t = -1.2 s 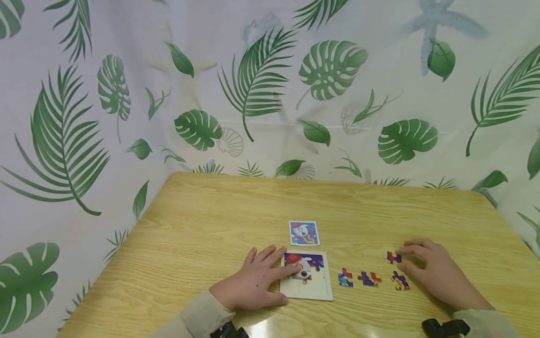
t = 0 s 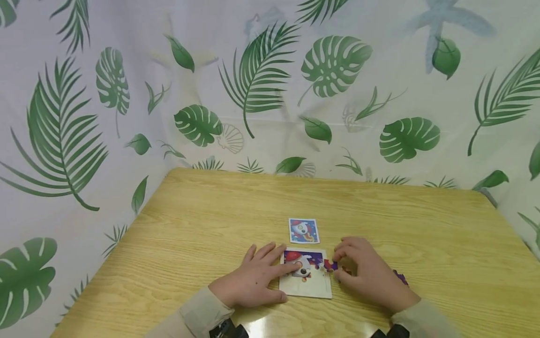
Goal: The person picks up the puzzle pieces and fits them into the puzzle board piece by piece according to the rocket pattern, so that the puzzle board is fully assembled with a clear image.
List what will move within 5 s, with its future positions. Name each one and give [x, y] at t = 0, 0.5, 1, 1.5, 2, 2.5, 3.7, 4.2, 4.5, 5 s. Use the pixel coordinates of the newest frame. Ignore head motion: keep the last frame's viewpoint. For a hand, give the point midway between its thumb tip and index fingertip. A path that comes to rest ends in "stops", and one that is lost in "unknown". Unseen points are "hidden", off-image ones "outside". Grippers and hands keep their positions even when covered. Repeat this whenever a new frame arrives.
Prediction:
purple, red and white puzzle piece: [329, 266] [316, 269] stops
right hand: [336, 259] [324, 264] [320, 264] [323, 265] [323, 266] [325, 265] [346, 266] stops

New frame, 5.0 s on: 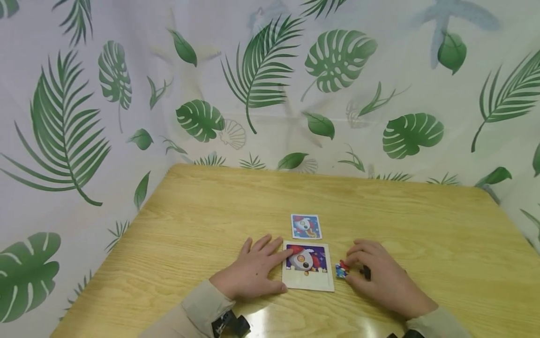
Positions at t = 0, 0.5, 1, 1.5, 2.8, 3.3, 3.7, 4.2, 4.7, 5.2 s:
blue and red puzzle piece: [342, 270] [325, 272] [302, 275] [293, 276] stops
right hand: [346, 264] [332, 265] [310, 267] [302, 268] [304, 270] [322, 260] [350, 255] [373, 262] stops

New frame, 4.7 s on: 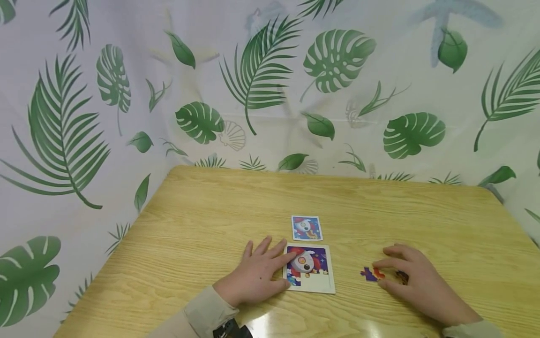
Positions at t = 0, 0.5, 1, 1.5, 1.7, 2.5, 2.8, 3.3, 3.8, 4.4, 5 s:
purple and orange puzzle piece: [372, 274] [372, 274] [372, 272] [345, 274] [335, 276] [307, 280] stops
right hand: [374, 266] [375, 265] [373, 266] [350, 267] [342, 268] [316, 270] [316, 271] [319, 272] [317, 273] [319, 275] [329, 265]

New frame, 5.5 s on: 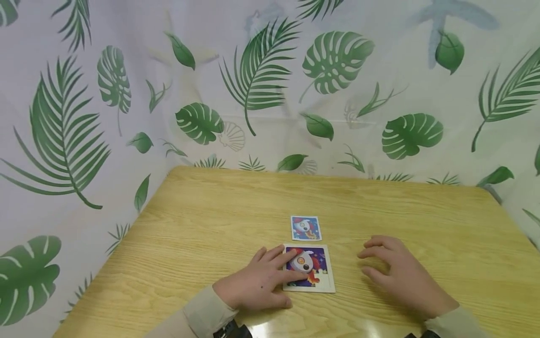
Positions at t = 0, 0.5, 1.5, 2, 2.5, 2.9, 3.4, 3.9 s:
purple and yellow puzzle piece: [403, 277] [403, 277] [401, 273] [380, 273] [350, 276] [324, 279] stops
right hand: [361, 256] [397, 261] [397, 265] [378, 265] [351, 269] [331, 273] [328, 273] [326, 272]

